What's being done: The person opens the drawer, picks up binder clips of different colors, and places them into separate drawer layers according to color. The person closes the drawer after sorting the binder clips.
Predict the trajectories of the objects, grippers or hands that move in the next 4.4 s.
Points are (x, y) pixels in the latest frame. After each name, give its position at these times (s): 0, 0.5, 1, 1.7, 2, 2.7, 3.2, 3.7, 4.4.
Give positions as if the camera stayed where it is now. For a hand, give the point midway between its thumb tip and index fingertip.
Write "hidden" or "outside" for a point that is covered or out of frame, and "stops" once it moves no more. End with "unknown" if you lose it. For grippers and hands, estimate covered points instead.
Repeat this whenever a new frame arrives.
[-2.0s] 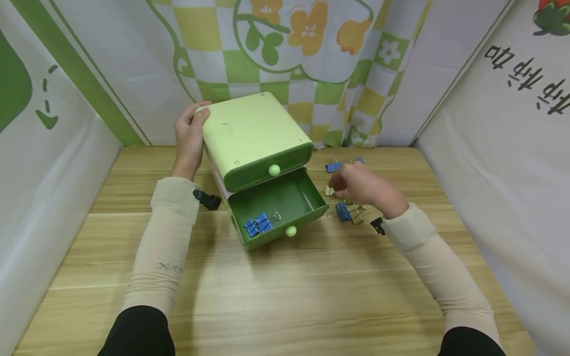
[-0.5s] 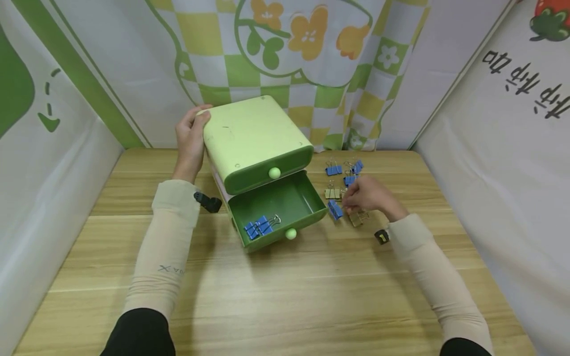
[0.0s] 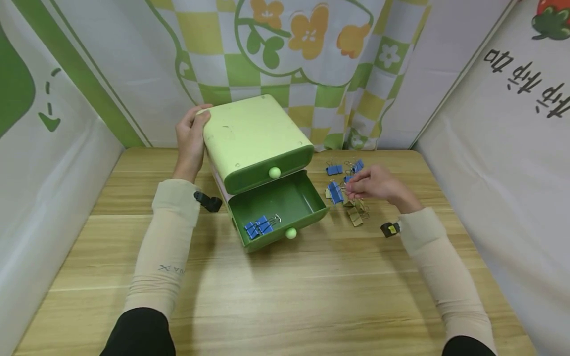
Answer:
blue binder clip: (335, 192) (319, 187) (296, 201) (276, 216) (271, 219) stops
right hand: (337, 188) (323, 182) (299, 192) (278, 206) (274, 210) (281, 197) (311, 172) (340, 166) (347, 174)

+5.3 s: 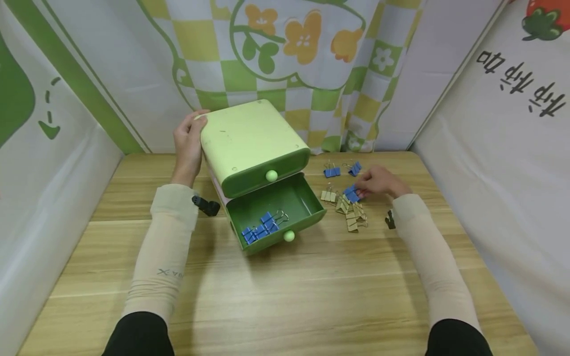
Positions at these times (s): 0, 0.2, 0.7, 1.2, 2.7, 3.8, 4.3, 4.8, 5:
blue binder clip: (353, 195) (353, 193) (355, 184) (342, 181) (283, 213) (277, 220) stops
right hand: (347, 187) (350, 186) (353, 180) (343, 175) (282, 203) (280, 203) (315, 178) (346, 168) (356, 169)

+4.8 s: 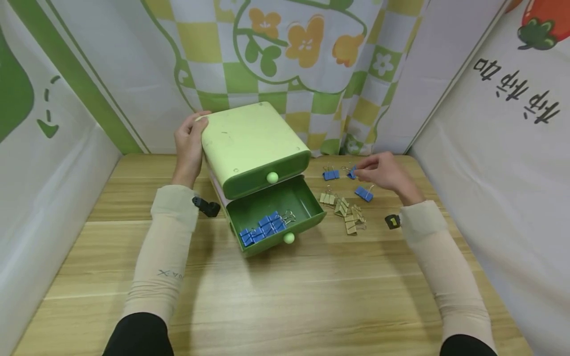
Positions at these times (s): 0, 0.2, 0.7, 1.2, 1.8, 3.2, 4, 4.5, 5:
blue binder clip: (364, 194) (364, 194) (364, 194) (363, 195) (359, 183) (312, 196) (287, 216) stops
right hand: (346, 171) (356, 171) (362, 178) (357, 187) (357, 179) (308, 189) (282, 208) (294, 194) (320, 167)

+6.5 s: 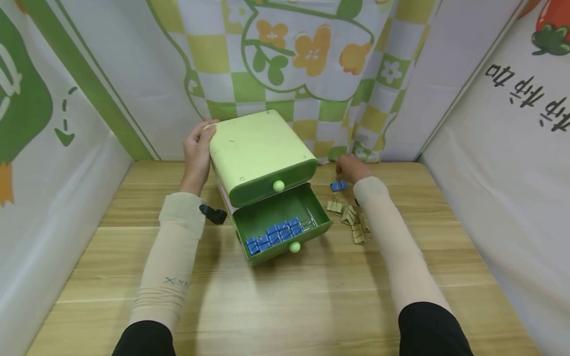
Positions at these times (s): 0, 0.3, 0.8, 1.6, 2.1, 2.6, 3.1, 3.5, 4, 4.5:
blue binder clip: (338, 186) (339, 190) (340, 181) (329, 186) (313, 200) (302, 208) (298, 213) stops
right hand: (328, 179) (333, 182) (338, 176) (328, 178) (310, 194) (296, 202) (295, 208) (294, 204) (320, 172) (344, 167)

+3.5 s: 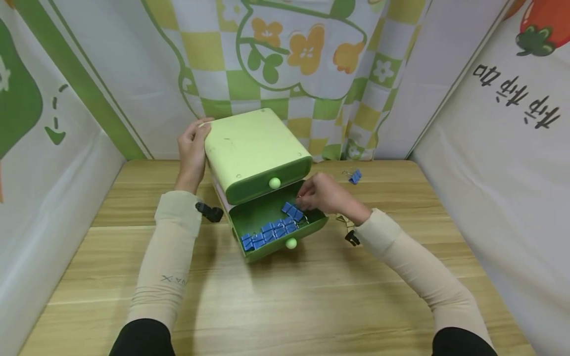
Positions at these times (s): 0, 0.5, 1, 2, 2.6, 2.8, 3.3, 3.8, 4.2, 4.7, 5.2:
blue binder clip: (355, 177) (355, 177) (355, 177) (355, 177) (356, 181) (353, 181) (343, 173) (329, 180) (313, 193) (285, 203) (267, 209)
right hand: (290, 202) (315, 170) (338, 165) (340, 170) (348, 174) (350, 173) (344, 166) (331, 171) (315, 182) (287, 195) (270, 204)

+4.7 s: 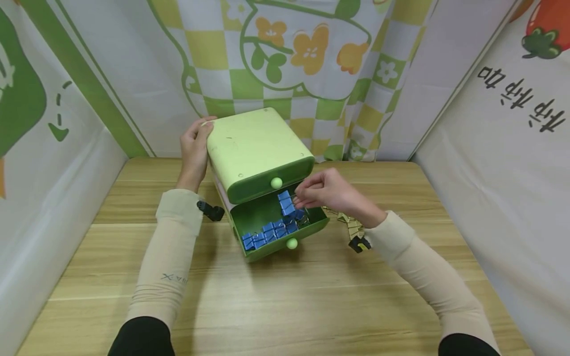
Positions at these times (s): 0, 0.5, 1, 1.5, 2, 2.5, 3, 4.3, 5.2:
blue binder clip: (270, 232) (270, 232) (270, 232) (270, 232) (270, 232) (270, 232) (265, 219) hidden hidden
blue binder clip: (280, 229) (280, 229) (280, 229) (280, 229) (280, 229) (280, 229) (276, 215) hidden hidden
blue binder clip: (291, 226) (291, 226) (291, 226) (291, 226) (291, 226) (291, 226) (285, 211) hidden hidden
blue binder clip: (296, 215) (296, 215) (296, 215) (296, 215) (296, 215) (296, 215) (290, 201) hidden hidden
blue binder clip: (287, 203) (269, 209) (265, 213) (265, 213) (265, 213) (265, 213) (263, 205) hidden hidden
green drawer with round knob: (279, 221) (279, 221) (279, 221) (279, 221) (279, 221) (279, 221) (277, 213) (270, 204) (270, 203)
right hand: (289, 195) (272, 204) (268, 205) (291, 210) (290, 243) (277, 244) (279, 239) (267, 214) (265, 221)

